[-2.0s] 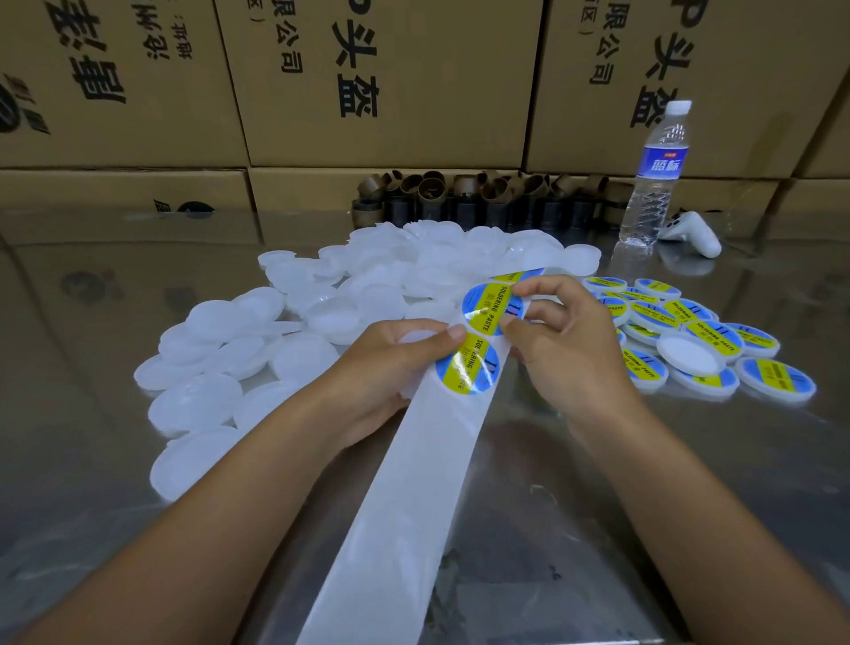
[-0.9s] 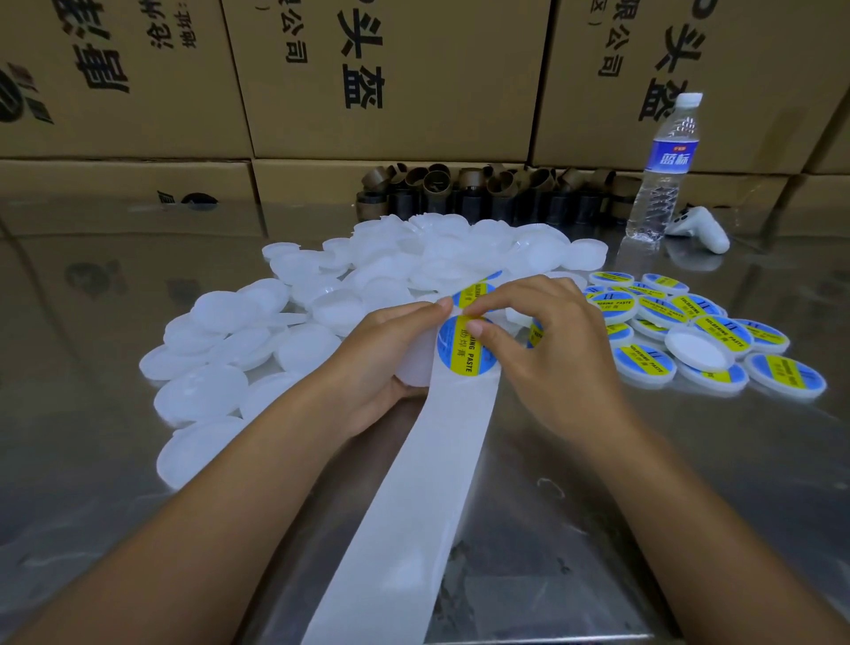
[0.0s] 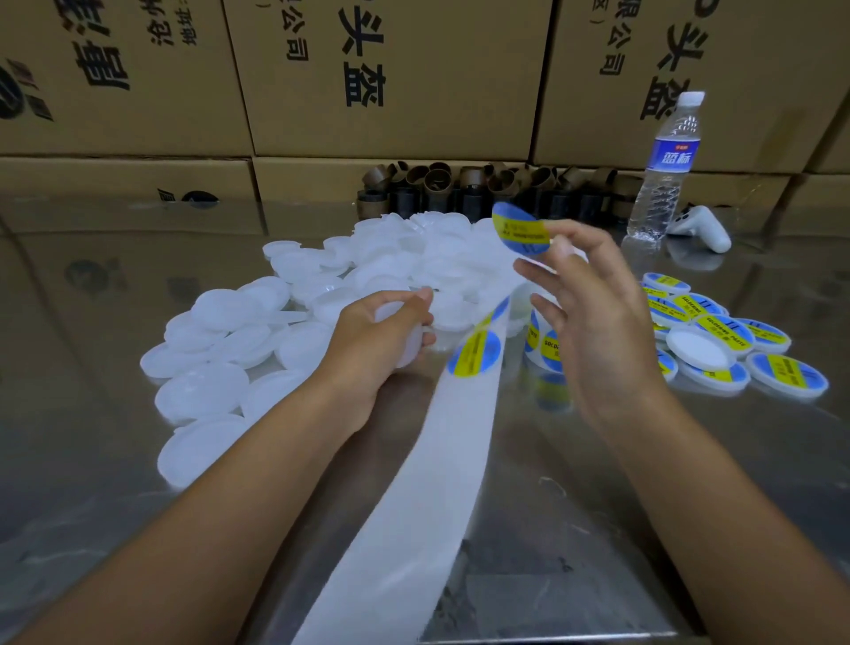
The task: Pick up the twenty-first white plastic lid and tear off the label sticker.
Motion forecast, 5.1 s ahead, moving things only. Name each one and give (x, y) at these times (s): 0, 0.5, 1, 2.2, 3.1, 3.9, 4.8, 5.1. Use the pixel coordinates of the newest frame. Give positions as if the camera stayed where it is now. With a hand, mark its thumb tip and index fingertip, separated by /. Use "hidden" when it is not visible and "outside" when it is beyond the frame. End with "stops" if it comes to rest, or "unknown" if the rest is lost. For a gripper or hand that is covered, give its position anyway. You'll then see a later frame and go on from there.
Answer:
white plastic lid: (398, 332) (427, 329) (442, 349) (454, 353) (456, 355) (455, 356) (453, 310) (472, 295)
round blue and yellow sticker: (521, 229) (494, 252) (462, 325) (458, 351) (459, 352) (456, 356) (453, 309) (472, 294)
left hand: (429, 287)/(434, 302) (402, 258)/(453, 291) (419, 268)/(495, 313) (415, 261)/(512, 322) (416, 258)/(510, 319) (472, 310)/(505, 334) (454, 303)/(472, 301) (466, 315)/(471, 289)
right hand: (548, 240)/(534, 235) (503, 282)/(508, 222) (478, 300)/(445, 293) (459, 333)/(424, 328) (451, 331)/(423, 306) (458, 314)/(463, 289) (453, 314)/(468, 298) (470, 296)/(489, 283)

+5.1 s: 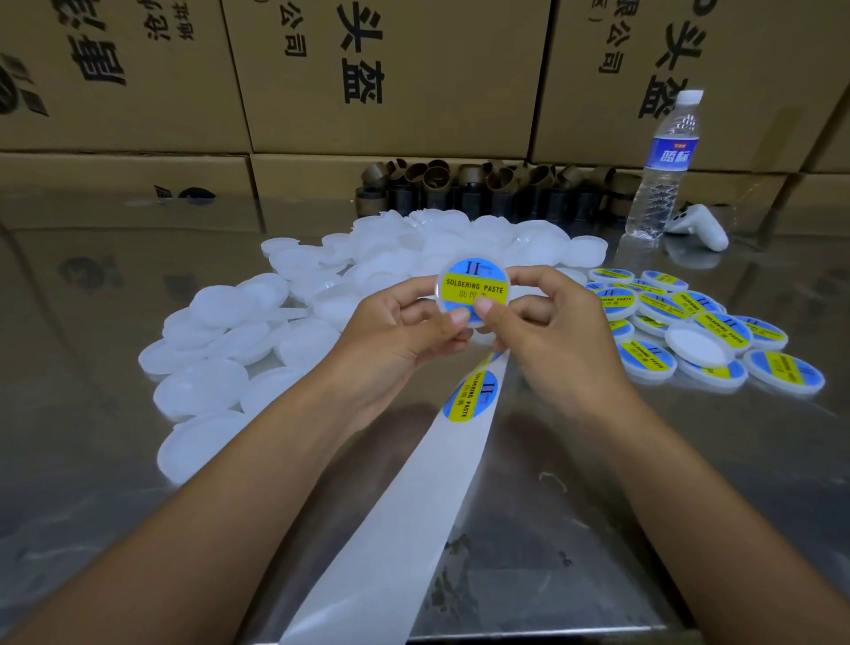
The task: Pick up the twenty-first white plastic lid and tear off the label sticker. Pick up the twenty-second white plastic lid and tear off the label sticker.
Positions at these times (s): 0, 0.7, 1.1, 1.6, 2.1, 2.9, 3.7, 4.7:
white plastic lid: (473, 291) (480, 269) (672, 247) (654, 305) (647, 300) stops
white plastic lid: hidden hidden hidden hidden hidden (432, 297) (462, 312) (414, 321)
round blue and yellow sticker: (473, 290) (480, 267) (673, 245) (654, 302) (647, 298) stops
left hand: (467, 312)/(471, 286) (441, 283)/(453, 270) (367, 291)/(372, 270) (392, 337)/(380, 297) (362, 327)/(377, 298) (435, 284)/(442, 265) (437, 275)/(463, 274) (416, 271)/(440, 284)
right hand: (470, 293)/(489, 279) (508, 273)/(498, 281) (682, 270)/(683, 257) (655, 313)/(653, 307) (657, 297)/(648, 291) (469, 322)/(466, 266) (432, 344)/(461, 270) (480, 349)/(501, 347)

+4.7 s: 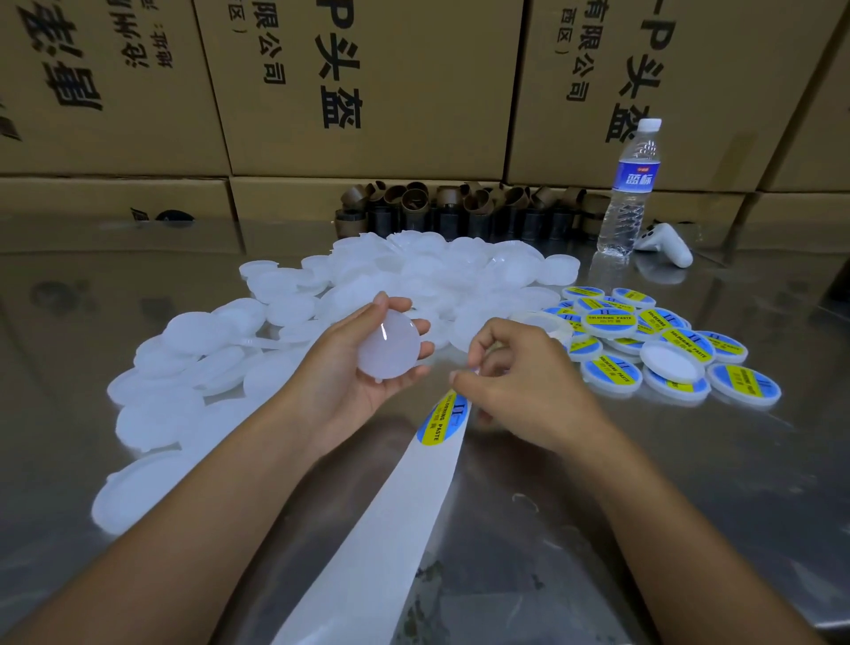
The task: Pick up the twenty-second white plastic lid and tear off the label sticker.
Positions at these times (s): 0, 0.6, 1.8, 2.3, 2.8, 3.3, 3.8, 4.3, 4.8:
white plastic lid: (388, 346) (388, 356) (384, 362) (384, 364) (383, 365) (381, 362) (364, 329) (405, 332) (426, 355)
round blue and yellow sticker: (444, 418) (455, 365) (441, 376) (438, 378) (438, 380) (471, 373) (511, 253) (474, 285) (439, 340)
round blue and yellow sticker: hidden (476, 323) (474, 344) (469, 341) (465, 338) (462, 335) (462, 382) stops
white label backing strip: (397, 507) (402, 489) (390, 500) (390, 505) (389, 505) (391, 502) (400, 512) stops
left hand: (389, 298)/(413, 309) (433, 348)/(428, 326) (427, 343)/(429, 339) (426, 351)/(435, 350) (428, 352)/(434, 343) (424, 347)/(417, 337) (344, 298)/(379, 300) (387, 289)/(429, 306) (409, 296)/(463, 317)
right hand: (454, 372)/(474, 369) (472, 330)/(478, 313) (433, 361)/(438, 334) (429, 368)/(432, 344) (428, 372)/(431, 353) (498, 266)/(484, 366) (513, 277)/(522, 241) (476, 298)/(480, 252) (452, 327)/(418, 314)

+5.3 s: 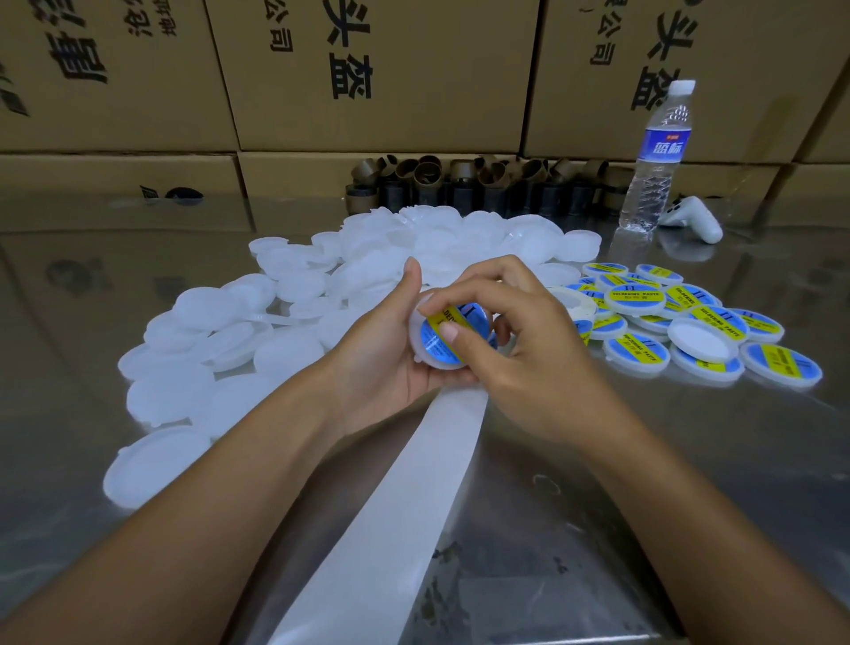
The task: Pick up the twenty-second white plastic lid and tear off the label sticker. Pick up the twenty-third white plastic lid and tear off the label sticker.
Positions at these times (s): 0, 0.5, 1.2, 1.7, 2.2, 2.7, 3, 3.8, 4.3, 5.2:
white plastic lid: (449, 332) (452, 334) (457, 333) (456, 334) (452, 336) (445, 322) (458, 317) (457, 296) (587, 220) (667, 295)
round blue and yellow sticker: (454, 331) (457, 333) (459, 333) (458, 333) (453, 337) (447, 322) (459, 317) (456, 295) (588, 217) (674, 289)
left hand: (418, 264)/(494, 302) (419, 261)/(499, 301) (467, 301)/(502, 310) (476, 370)/(506, 329) (482, 339)/(498, 311) (449, 270)/(484, 282) (446, 280)/(469, 303) (450, 289)/(455, 279) (393, 258)/(404, 259) (364, 329)/(353, 302)
right hand: (439, 326)/(416, 311) (443, 328)/(417, 312) (449, 318)/(419, 294) (468, 311)/(428, 260) (468, 295)/(456, 283) (462, 289)/(457, 306) (471, 276)/(461, 294) (463, 292)/(455, 281) (608, 229)/(607, 231) (648, 291)/(683, 279)

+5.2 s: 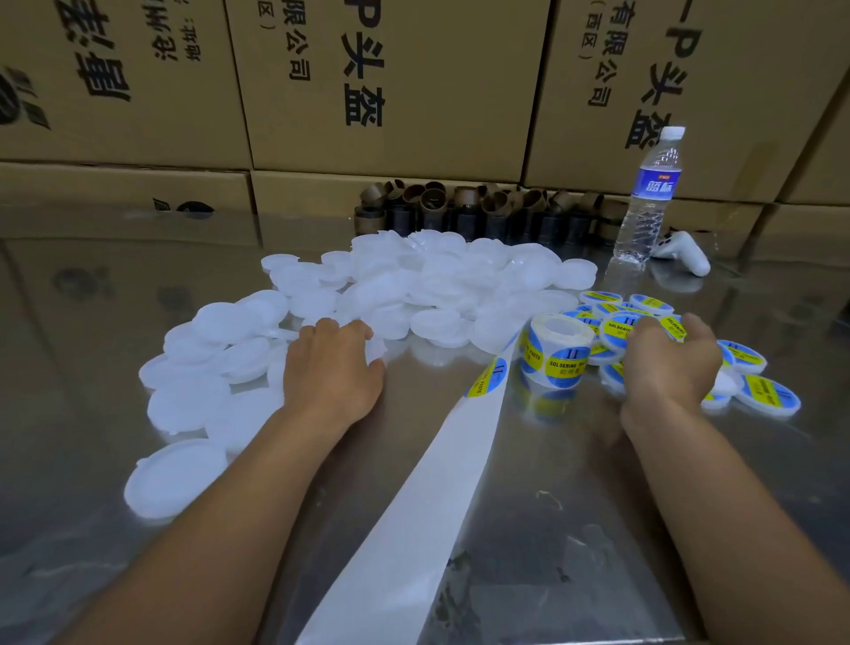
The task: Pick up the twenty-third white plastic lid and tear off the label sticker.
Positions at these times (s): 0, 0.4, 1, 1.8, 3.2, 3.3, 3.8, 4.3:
white plastic lid: (364, 347) (369, 343) (439, 326) (462, 327) (418, 342) (418, 346) (433, 350) (423, 348)
round blue and yellow sticker: (667, 327) (657, 345) stops
round blue and yellow sticker: (487, 378) (487, 378) (487, 378) (487, 378) (492, 353) (498, 347) (479, 346) (465, 342)
white label backing strip: (429, 500) (429, 500) (429, 500) (429, 500) (439, 491) (441, 488) (423, 483) (417, 484)
left hand: (376, 348)/(365, 322) (381, 339)/(362, 307) (450, 327)/(422, 283) (461, 315)/(446, 276) (412, 280)/(455, 306) (436, 296)/(457, 312) (470, 351)/(480, 338) (461, 348)/(460, 331)
right hand: (641, 322)/(674, 312) (636, 307)/(669, 282) (493, 337)/(484, 285) (466, 336)/(479, 326) (500, 330)/(513, 303) (506, 325)/(520, 298) (493, 327)/(510, 313) (482, 330)/(482, 303)

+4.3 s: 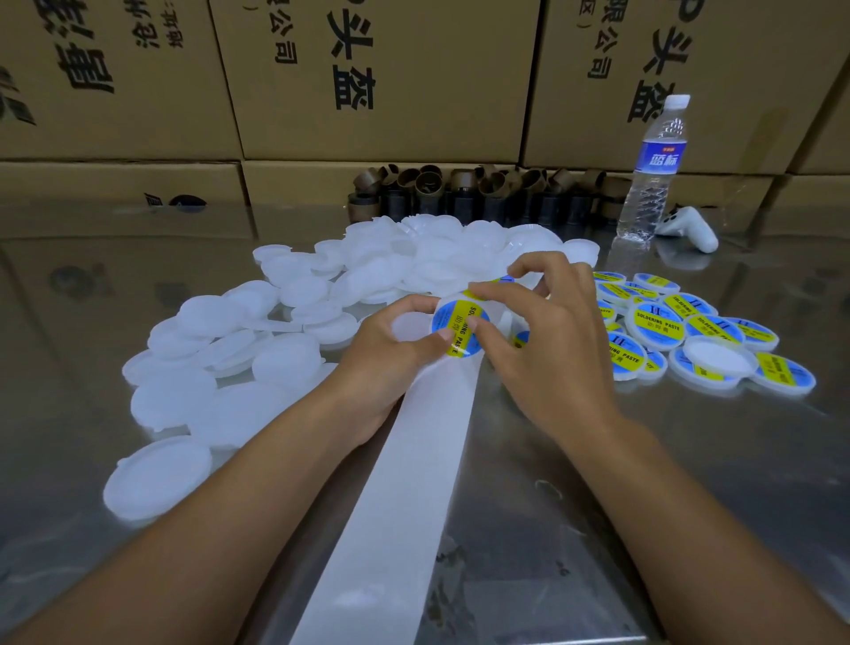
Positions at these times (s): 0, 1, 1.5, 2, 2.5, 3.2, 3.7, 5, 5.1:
white plastic lid: (416, 335) (418, 337) (411, 330) (403, 327) (403, 322) (435, 341) (442, 350) (450, 346) (452, 345)
round blue and yellow sticker: (460, 327) (464, 338) (451, 349) (513, 353) (516, 235) (451, 333) (448, 349) (453, 346) (454, 343)
white label backing strip: (408, 476) (408, 479) (400, 480) (403, 475) (410, 497) stops
left hand: (455, 333)/(454, 316) (459, 339)/(458, 322) (449, 305)/(463, 323) (441, 303)/(450, 315) (390, 279)/(424, 291) (429, 278)/(483, 307) (432, 285)/(486, 319) (414, 274)/(491, 310) (414, 272)/(488, 312)
right hand: (476, 313)/(475, 286) (470, 318)/(468, 307) (460, 337)/(460, 331) (519, 241)/(479, 285) (510, 272)/(539, 228) (465, 320)/(433, 302) (462, 332)/(416, 327) (450, 339)/(430, 262) (449, 337)/(456, 238)

